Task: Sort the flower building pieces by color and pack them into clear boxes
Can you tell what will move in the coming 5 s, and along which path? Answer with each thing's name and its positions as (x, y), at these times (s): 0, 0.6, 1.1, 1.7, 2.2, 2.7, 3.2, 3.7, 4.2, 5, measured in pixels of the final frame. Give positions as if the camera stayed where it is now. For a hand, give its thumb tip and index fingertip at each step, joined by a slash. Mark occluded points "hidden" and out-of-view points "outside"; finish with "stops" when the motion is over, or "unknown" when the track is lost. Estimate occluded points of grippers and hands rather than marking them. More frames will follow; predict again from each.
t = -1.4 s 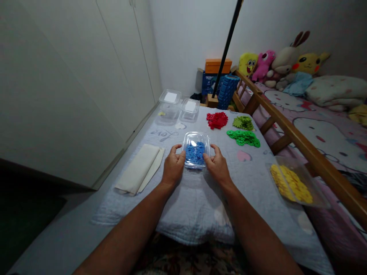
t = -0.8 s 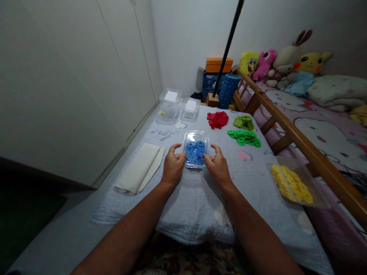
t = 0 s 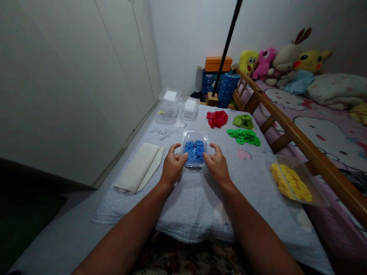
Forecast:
clear lidded box of blue flower pieces: (195, 150) (195, 149) (195, 150) (195, 150) (195, 149) (195, 149) (194, 148) (194, 147) (193, 146) (185, 134)
left hand: (188, 152)/(182, 146) (190, 155)/(182, 147) (189, 154)/(182, 147) (190, 155)/(182, 147) (190, 155)/(182, 147) (189, 154)/(181, 147) (190, 155)/(180, 146) (190, 155)/(180, 146) (187, 152)/(181, 146) (176, 136)/(172, 133)
right hand: (204, 153)/(208, 145) (203, 152)/(207, 146) (198, 155)/(208, 146) (198, 155)/(207, 146) (198, 155)/(207, 145) (201, 153)/(207, 145) (202, 154)/(206, 145) (201, 154)/(205, 145) (203, 151)/(205, 144) (244, 133)/(255, 131)

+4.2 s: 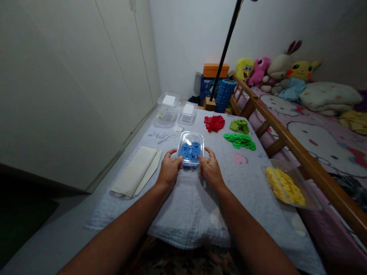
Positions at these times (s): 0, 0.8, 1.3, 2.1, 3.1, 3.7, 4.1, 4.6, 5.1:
clear lidded box of blue flower pieces: (190, 150) (183, 137) (184, 137) (184, 138) (184, 137) (184, 137) (186, 136) (204, 134) (234, 143)
pile of bright green flower pieces: (240, 141) (240, 141) (236, 139) (227, 146) (203, 162) stops
left hand: (184, 156)/(178, 150) (174, 139)/(170, 137) (174, 139)/(171, 137) (175, 139)/(172, 136) (175, 139)/(172, 137) (172, 138)/(172, 137) (174, 140)/(175, 139) (184, 143)/(182, 137) (184, 144)/(182, 138)
right hand: (200, 155)/(202, 148) (241, 137)/(251, 136) (238, 133)/(244, 135) (226, 145)/(229, 142) (219, 136)/(218, 134) (207, 145)/(205, 145) (196, 138)/(196, 135) (216, 135)/(216, 132) (246, 144)/(245, 141)

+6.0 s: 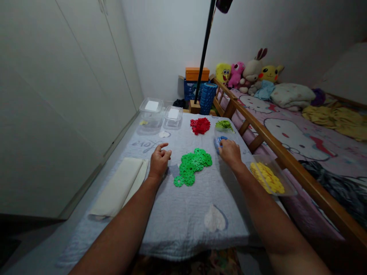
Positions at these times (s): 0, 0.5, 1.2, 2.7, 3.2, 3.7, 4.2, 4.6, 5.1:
clear lidded box of blue flower pieces: (224, 141) (239, 144) (248, 147) stops
small empty clear box: (173, 119) (173, 119) (173, 119) (173, 119) (173, 119) (173, 119) (173, 119) (173, 119) (174, 128)
clear lid with white label: (173, 113) (173, 113) (173, 113) (173, 113) (173, 113) (173, 113) (173, 113) (173, 113) (174, 122)
left hand: (171, 151)/(169, 145) (172, 151)/(169, 145) (171, 152)/(169, 146) (172, 152)/(170, 148) (174, 155)/(173, 150) (175, 147)/(176, 143) (175, 134)/(176, 128) (171, 128)/(174, 127) (171, 140)/(175, 138)
right hand: (221, 147)/(221, 146) (239, 147)/(238, 148) (250, 151)/(247, 151) (199, 156)/(198, 152) (197, 157)/(195, 150) stops

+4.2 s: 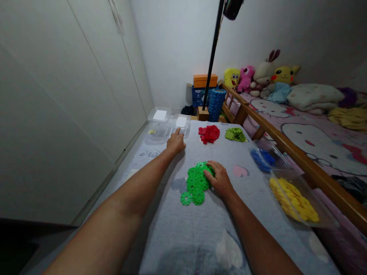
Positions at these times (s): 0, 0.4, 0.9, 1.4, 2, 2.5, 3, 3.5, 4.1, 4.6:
pile of bright green flower pieces: (197, 182) (197, 182) (197, 182) (197, 182) (201, 183) (213, 183) (206, 186) (204, 186) (210, 187) (210, 188)
small empty clear box: (181, 128) (181, 128) (182, 138) (179, 155) (179, 155) (179, 155) (179, 155) (179, 164) (181, 167) (181, 172)
clear lid with white label: (181, 121) (181, 122) (182, 131) (179, 149) (180, 149) (180, 149) (180, 149) (179, 158) (180, 161) (181, 167)
left hand: (183, 144)/(183, 137) (179, 138)/(182, 135) (178, 150)/(183, 148) (176, 180)/(181, 171) (208, 203)/(199, 170) (223, 202)/(214, 168) (181, 167)/(180, 160) (185, 175)/(182, 171) (170, 169)/(166, 159) (168, 175)/(168, 165)
right hand: (204, 171)/(204, 166) (204, 170)/(204, 166) (203, 171)/(203, 164) (203, 173)/(201, 168) (204, 171)/(199, 168) (212, 166)/(207, 168) (212, 167)/(209, 167) (200, 179)/(199, 171) (201, 184)/(198, 179) (195, 159)/(197, 156)

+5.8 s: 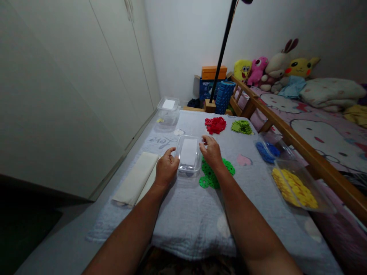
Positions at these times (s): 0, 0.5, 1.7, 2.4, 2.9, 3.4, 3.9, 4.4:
clear lid with white label: (189, 152) (189, 152) (189, 151) (188, 150) (188, 147) (166, 135) (165, 138) (171, 143)
left hand: (177, 157)/(176, 149) (177, 156)/(177, 150) (175, 155)/(177, 148) (175, 154)/(177, 147) (174, 154)/(175, 146) (156, 148)/(155, 142) (153, 141)/(152, 138) (163, 144)/(161, 140)
right hand: (201, 144)/(199, 139) (202, 142)/(201, 136) (204, 152)/(200, 142) (202, 155)/(201, 143) (201, 156)/(200, 142) (199, 163)/(196, 153) (199, 171)/(195, 169) (205, 168)/(199, 162)

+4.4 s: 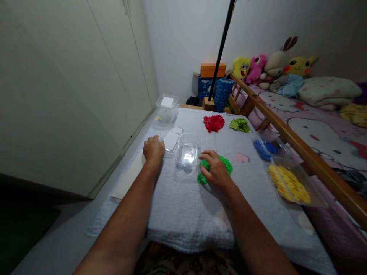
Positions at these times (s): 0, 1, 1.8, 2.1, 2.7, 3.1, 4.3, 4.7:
pile of bright green flower pieces: (214, 169) (217, 162) stops
left hand: (162, 141)/(160, 138) (190, 172)/(191, 171) (184, 151)/(180, 144) (183, 153)/(180, 146) stops
right hand: (203, 165)/(198, 160) (204, 168)/(204, 158) (213, 167)/(213, 164) (213, 164)/(212, 161) (216, 173)/(217, 162) (214, 173)/(215, 167) (218, 160)/(215, 160) (217, 157)/(218, 158)

